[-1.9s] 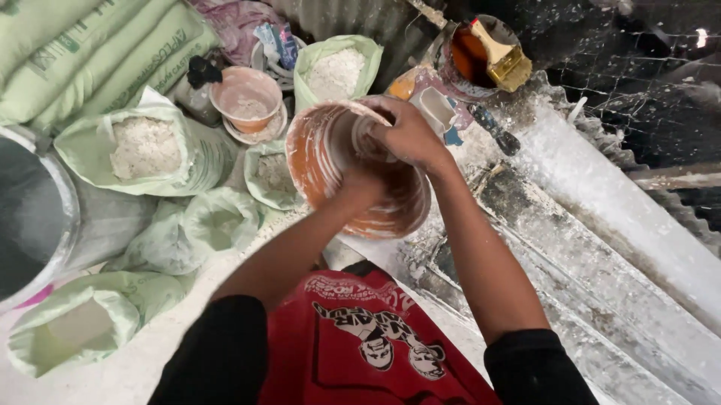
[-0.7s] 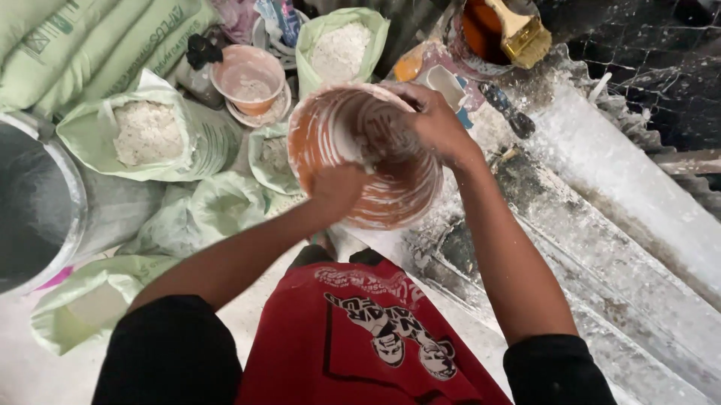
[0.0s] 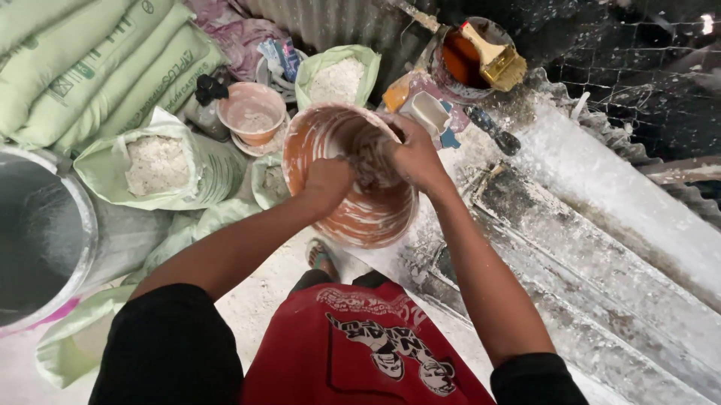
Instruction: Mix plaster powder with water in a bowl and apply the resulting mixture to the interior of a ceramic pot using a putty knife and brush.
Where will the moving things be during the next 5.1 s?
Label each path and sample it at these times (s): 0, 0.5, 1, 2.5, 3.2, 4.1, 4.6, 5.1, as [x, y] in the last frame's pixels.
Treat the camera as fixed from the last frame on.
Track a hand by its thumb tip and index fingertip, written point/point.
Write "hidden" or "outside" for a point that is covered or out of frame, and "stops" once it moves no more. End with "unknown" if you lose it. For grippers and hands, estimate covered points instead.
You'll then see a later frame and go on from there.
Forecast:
orange plaster-streaked pot: [350, 175] [371, 165] [402, 209] [371, 197] [368, 193] [370, 196] [371, 189] [370, 186]
purple-handled putty knife: hidden [346, 236] hidden [401, 242] [412, 210] [371, 210] hidden hidden
left hand: [345, 180]/[343, 185] [388, 208]/[377, 200] [403, 236]/[396, 234] [406, 224]/[398, 227] [402, 203]/[397, 204] [391, 195]/[389, 188] [392, 201]/[385, 197] [384, 201]/[377, 202]
right hand: [385, 144]/[373, 120] [415, 185]/[438, 158] [428, 193]/[482, 128] [388, 169]/[383, 149] [376, 160]/[371, 140] [380, 159]/[371, 140] [365, 157]/[355, 134] [363, 141]/[356, 126]

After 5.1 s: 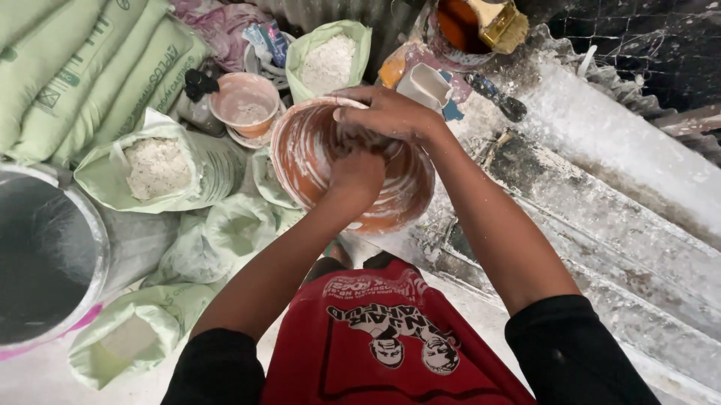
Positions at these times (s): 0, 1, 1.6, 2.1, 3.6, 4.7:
left hand: [376, 179]/[369, 180] [376, 163]/[377, 169] [367, 160]/[367, 167] [352, 162]/[350, 166] [338, 174]/[332, 181] [278, 153]/[286, 142]

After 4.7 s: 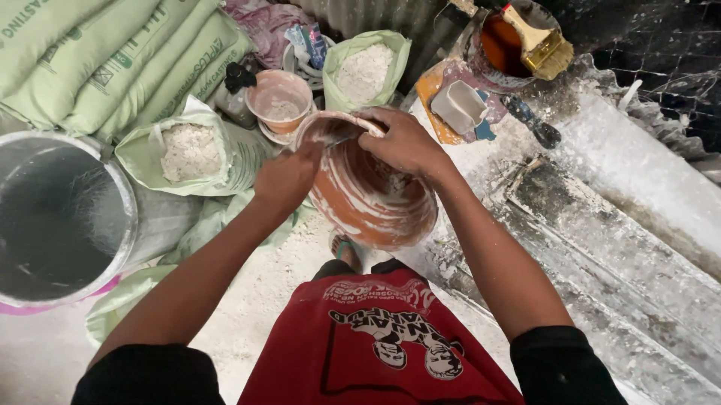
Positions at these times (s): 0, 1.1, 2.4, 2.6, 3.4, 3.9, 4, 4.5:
orange plaster-streaked pot: [366, 180] [351, 166] [372, 166] [443, 161] [482, 174] [466, 189] [467, 191] [428, 184]
purple-handled putty knife: [312, 146] [324, 183] [336, 171] [324, 166] [327, 182] [328, 188] [329, 195] [321, 197]
left hand: [307, 160]/[315, 150] [323, 185]/[325, 187] [318, 178]/[324, 169] [322, 181]/[328, 169] [375, 226]/[378, 218] [325, 189]/[324, 180] [328, 198]/[328, 188] [316, 215]/[312, 207]
right hand: [361, 138]/[356, 115] [374, 131]/[369, 107] [405, 141]/[399, 112] [491, 166]/[502, 122] [541, 184]/[545, 157] [526, 212]/[533, 169] [525, 215]/[534, 173] [491, 192]/[495, 152]

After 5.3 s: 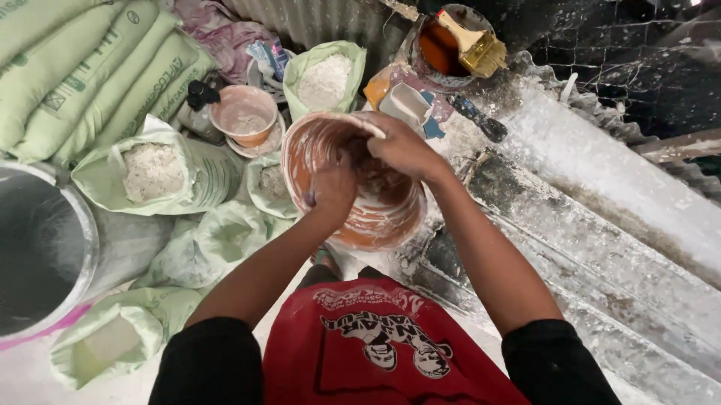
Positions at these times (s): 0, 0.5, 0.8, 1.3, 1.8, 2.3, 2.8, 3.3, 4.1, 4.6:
orange plaster-streaked pot: [354, 180] [352, 182] [355, 187] [357, 189] [353, 180] [356, 175] [358, 170] [364, 169] [353, 174] [366, 180]
purple-handled putty knife: [312, 196] [345, 219] [364, 232] [368, 239] [373, 246] [377, 254] [391, 240] [360, 239] [359, 249] [359, 256]
left hand: [350, 181]/[349, 178] [355, 197]/[348, 192] [397, 203]/[389, 196] [374, 203]/[367, 207] [357, 209]/[353, 218] [381, 230]/[369, 235] [387, 232]/[382, 239] [350, 240]/[359, 221] [314, 174]/[310, 179] [385, 230]/[376, 239]
right hand: [375, 149]/[354, 119] [371, 152]/[352, 124] [366, 153]/[348, 130] [368, 154]/[352, 135] [374, 146]/[357, 124] [379, 145]/[361, 117] [383, 139]/[368, 113] [394, 136]/[380, 104] [378, 152]/[360, 124] [395, 161]/[379, 128]

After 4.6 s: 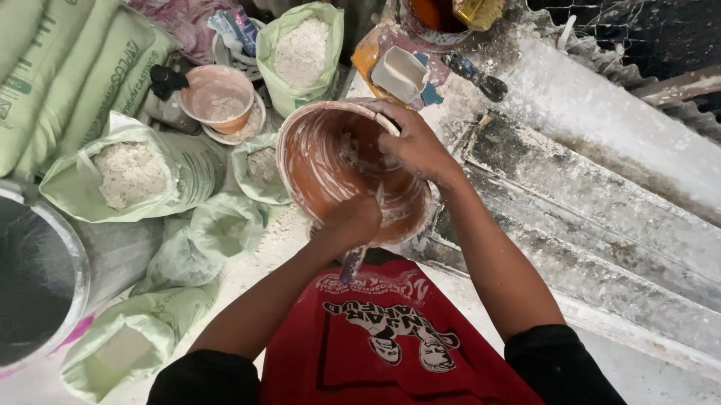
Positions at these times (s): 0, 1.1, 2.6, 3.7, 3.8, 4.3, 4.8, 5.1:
orange plaster-streaked pot: [356, 172] [363, 190] [139, 107] [386, 105] [402, 99] [428, 114] [466, 119] [386, 171]
purple-handled putty knife: [358, 247] [367, 242] hidden [283, 188] [303, 194] [277, 190] [318, 164] [354, 185]
left hand: [383, 217]/[373, 227] [386, 207]/[382, 214] [254, 145]/[248, 141] [303, 211]/[293, 202] [312, 223]/[311, 215] [278, 188]/[280, 189] [330, 189]/[314, 176] [355, 201]/[344, 189]
right hand: [386, 147]/[363, 111] [379, 146]/[379, 121] [226, 214]/[200, 212] [464, 129]/[480, 73] [477, 131]/[500, 73] [486, 145]/[518, 95] [516, 153]/[545, 113] [447, 174]/[443, 137]

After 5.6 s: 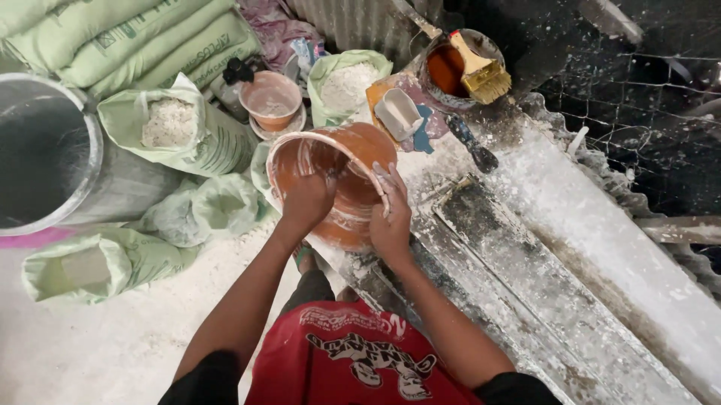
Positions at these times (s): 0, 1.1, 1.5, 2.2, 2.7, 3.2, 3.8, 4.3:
orange plaster-streaked pot: [333, 183] [271, 94] [531, 165] [569, 276] [538, 262] [523, 252] [428, 228] [400, 212]
purple-handled putty knife: [331, 177] [365, 193] [377, 199] [472, 179] stops
wide wooden-handled paintbrush: [477, 68] [477, 68] [498, 88] [526, 113] [540, 91] [562, 63] [364, 167] hidden
left hand: [337, 183]/[320, 184] [324, 232]/[320, 217] [366, 203]/[375, 189] [535, 106]/[515, 110] [534, 95]/[522, 89] [540, 90]/[548, 80] [382, 176]/[386, 149] [389, 234]/[395, 230]
right hand: [379, 205]/[370, 174] [298, 175]/[270, 181] [566, 234]/[626, 206] [576, 328]/[618, 323] [555, 307]/[578, 302] [522, 306]/[528, 299] [472, 275]/[477, 250] [439, 272]/[456, 231]

